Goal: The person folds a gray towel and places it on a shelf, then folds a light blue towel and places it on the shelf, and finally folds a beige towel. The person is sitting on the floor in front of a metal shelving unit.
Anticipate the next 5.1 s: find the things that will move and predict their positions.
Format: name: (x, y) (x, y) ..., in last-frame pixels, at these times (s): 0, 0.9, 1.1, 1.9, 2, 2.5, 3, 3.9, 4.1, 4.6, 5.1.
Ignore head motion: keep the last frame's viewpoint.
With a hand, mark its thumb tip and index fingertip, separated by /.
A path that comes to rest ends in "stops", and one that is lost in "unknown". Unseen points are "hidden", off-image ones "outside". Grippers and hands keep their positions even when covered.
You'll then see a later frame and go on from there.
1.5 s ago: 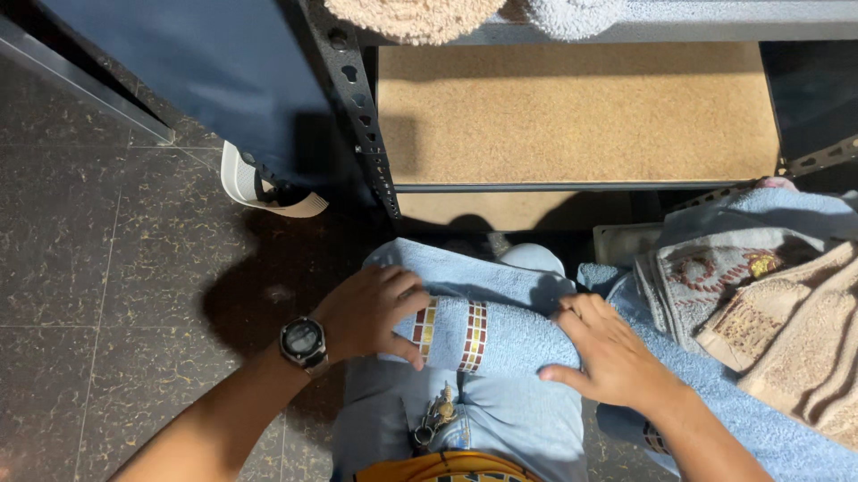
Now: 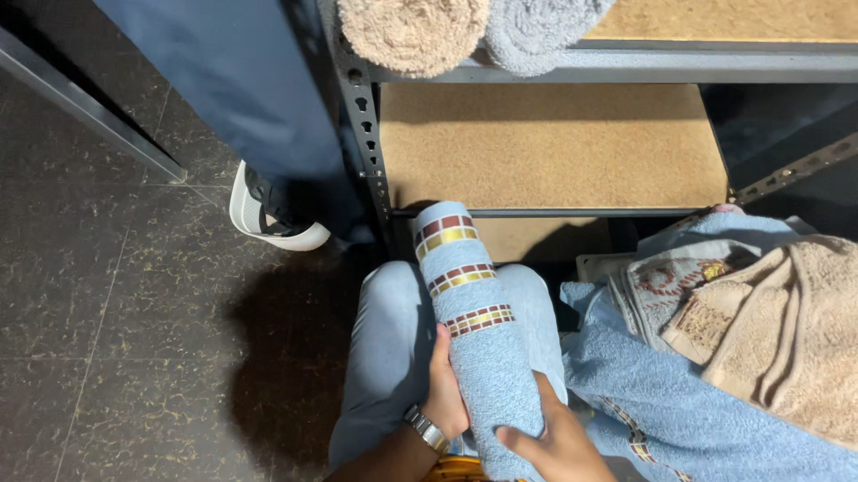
light blue towel with checkered stripes: (483, 341) (710, 304) (822, 126) outside outside outside outside outside stops
left hand: (443, 337)/(490, 329) (639, 291)/(694, 301) (698, 114)/(796, 138) (639, 49)/outside (568, 83)/outside (566, 3)/outside outside (435, 281)/(393, 233) (499, 262)/(485, 224) outside (836, 439)/(845, 367)

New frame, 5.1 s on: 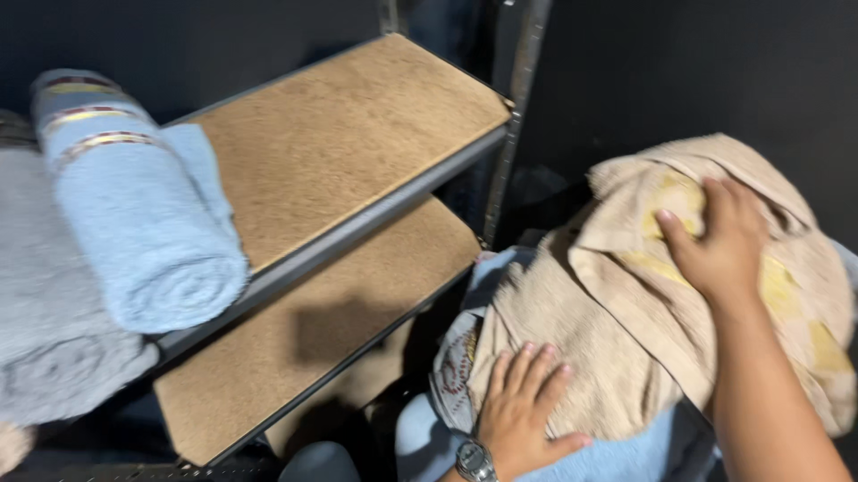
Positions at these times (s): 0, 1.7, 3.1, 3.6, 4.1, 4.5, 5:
beige towel with gold diamond band: (711, 268) outside outside outside outside outside outside
left hand: (594, 447)/(570, 375) (654, 360)/(621, 278) unknown
right hand: (664, 224)/(705, 190) outside (474, 235)/(440, 194) (512, 366)/(494, 322) outside outside outside

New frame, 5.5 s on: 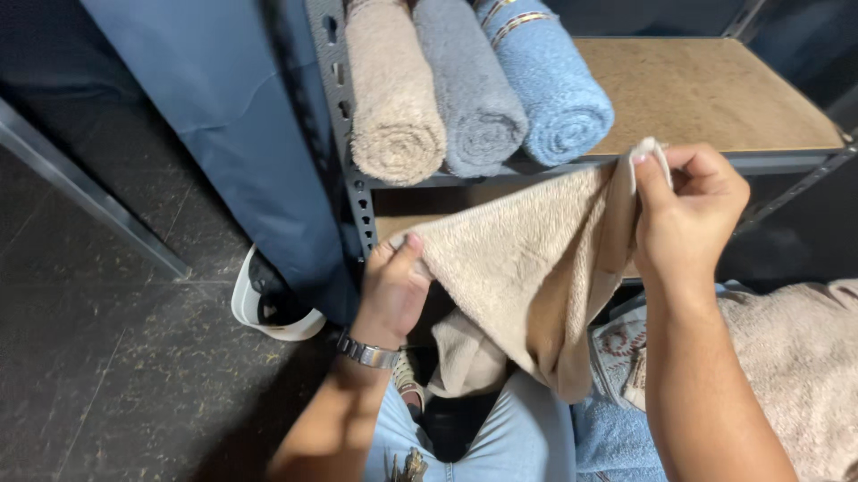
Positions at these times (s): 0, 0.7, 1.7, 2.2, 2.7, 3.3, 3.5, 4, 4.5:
beige towel with gold diamond band: (523, 274) (450, 291) (442, 304) (387, 234) (335, 264) (444, 270) (423, 277) (423, 300) (416, 298)
left hand: (423, 242)/(436, 237) (419, 186)/(441, 189) (432, 188)/(453, 204) unknown
right hand: (640, 157)/(650, 175) (446, 225)/(449, 216) (467, 247)/(467, 246) (495, 309)/(501, 321) (544, 375)/(545, 345) (785, 261)/(748, 200) (798, 305)/(801, 301) (772, 264)/(751, 280) (726, 285)/(731, 283)

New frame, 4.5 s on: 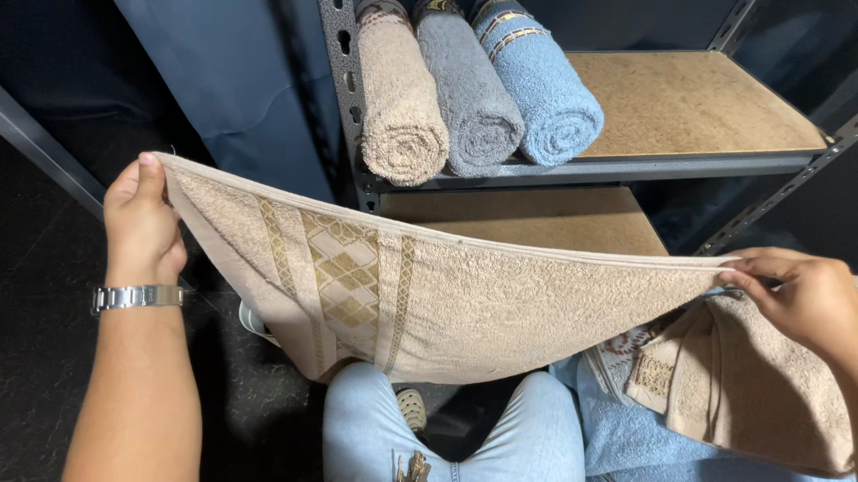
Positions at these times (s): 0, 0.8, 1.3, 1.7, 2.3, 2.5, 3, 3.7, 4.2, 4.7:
beige towel with gold diamond band: (429, 295) (454, 287) (539, 442) (504, 375) (514, 322) (517, 314) (485, 283) (474, 258) (501, 294) (474, 300)
left hand: (147, 162)/(173, 177) (170, 161)/(184, 176) (189, 241)/(195, 222) (508, 233)/(529, 218) (538, 217)/(552, 180) (549, 200)/(554, 207) (471, 125)/(475, 144) (384, 72)/(377, 103) (379, 227)/(381, 200) (390, 234)/(381, 228)
right hand: (724, 282)/(729, 281) (810, 214)/(823, 212) (852, 199)/outside (553, 245)/(570, 221) (553, 238)/(569, 222) (556, 235)/(579, 216) (561, 303)/(565, 268) (647, 334)/(645, 333) (656, 259)/(667, 262) (617, 249)/(607, 238)

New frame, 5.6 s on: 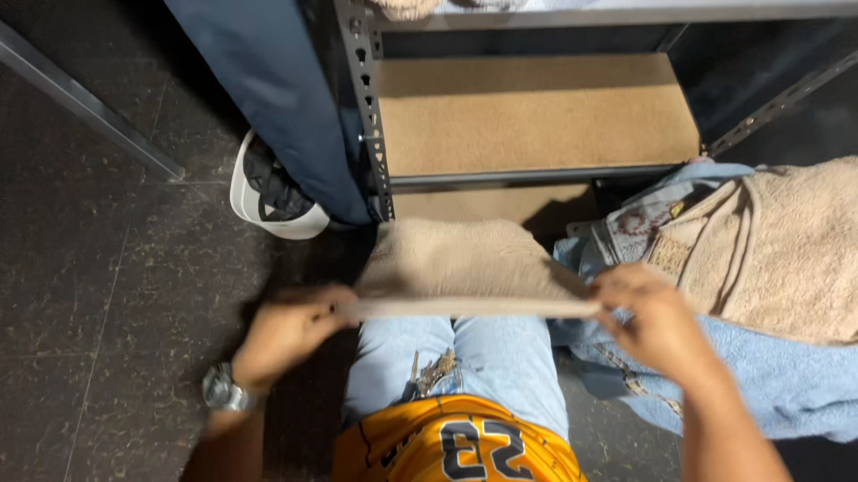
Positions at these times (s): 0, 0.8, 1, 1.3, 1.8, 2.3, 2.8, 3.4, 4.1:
beige towel with gold diamond band: (463, 268) (454, 287) (456, 284) (458, 282) (456, 273) stops
left hand: (354, 320)/(354, 311) (357, 337)/(362, 333) (361, 329)/(360, 333) (371, 334)/(362, 323) (375, 338)/(377, 333) (376, 342)/(385, 328) (369, 333)/(375, 314) (369, 346)/(379, 322) (366, 330)/(369, 317)
right hand: (595, 314)/(590, 310) (559, 368)/(552, 364) (558, 351)/(552, 361) (552, 352)/(549, 355) (552, 358)/(546, 354) (558, 371)/(552, 345) (566, 350)/(556, 337) (558, 364)/(556, 343) (563, 352)/(555, 345)

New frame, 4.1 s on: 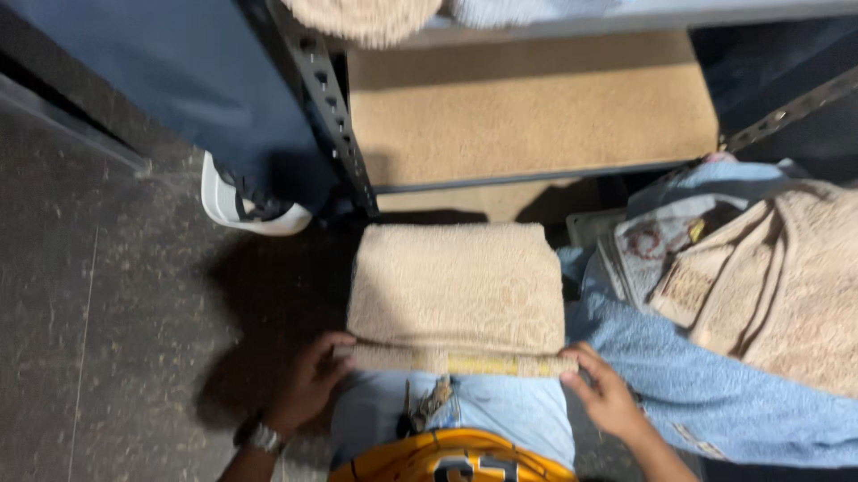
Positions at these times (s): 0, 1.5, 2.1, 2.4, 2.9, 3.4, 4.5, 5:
beige towel with gold diamond band: (456, 299) (458, 297) (456, 268) (478, 157) (457, 309) (454, 307) (452, 290) (453, 285)
left hand: (353, 368)/(356, 351) (424, 411)/(405, 343) (415, 291)/(401, 266) (408, 138)/(399, 115) (413, 413)/(394, 362) (414, 374)/(399, 359) (430, 337)/(406, 324) (431, 329)/(411, 325)
right hand: (565, 380)/(557, 369) (505, 398)/(530, 350) (511, 311)/(539, 281) (598, 137)/(616, 131) (515, 404)/(546, 374) (516, 379)/(533, 366) (516, 340)/(522, 335) (513, 341)/(519, 332)

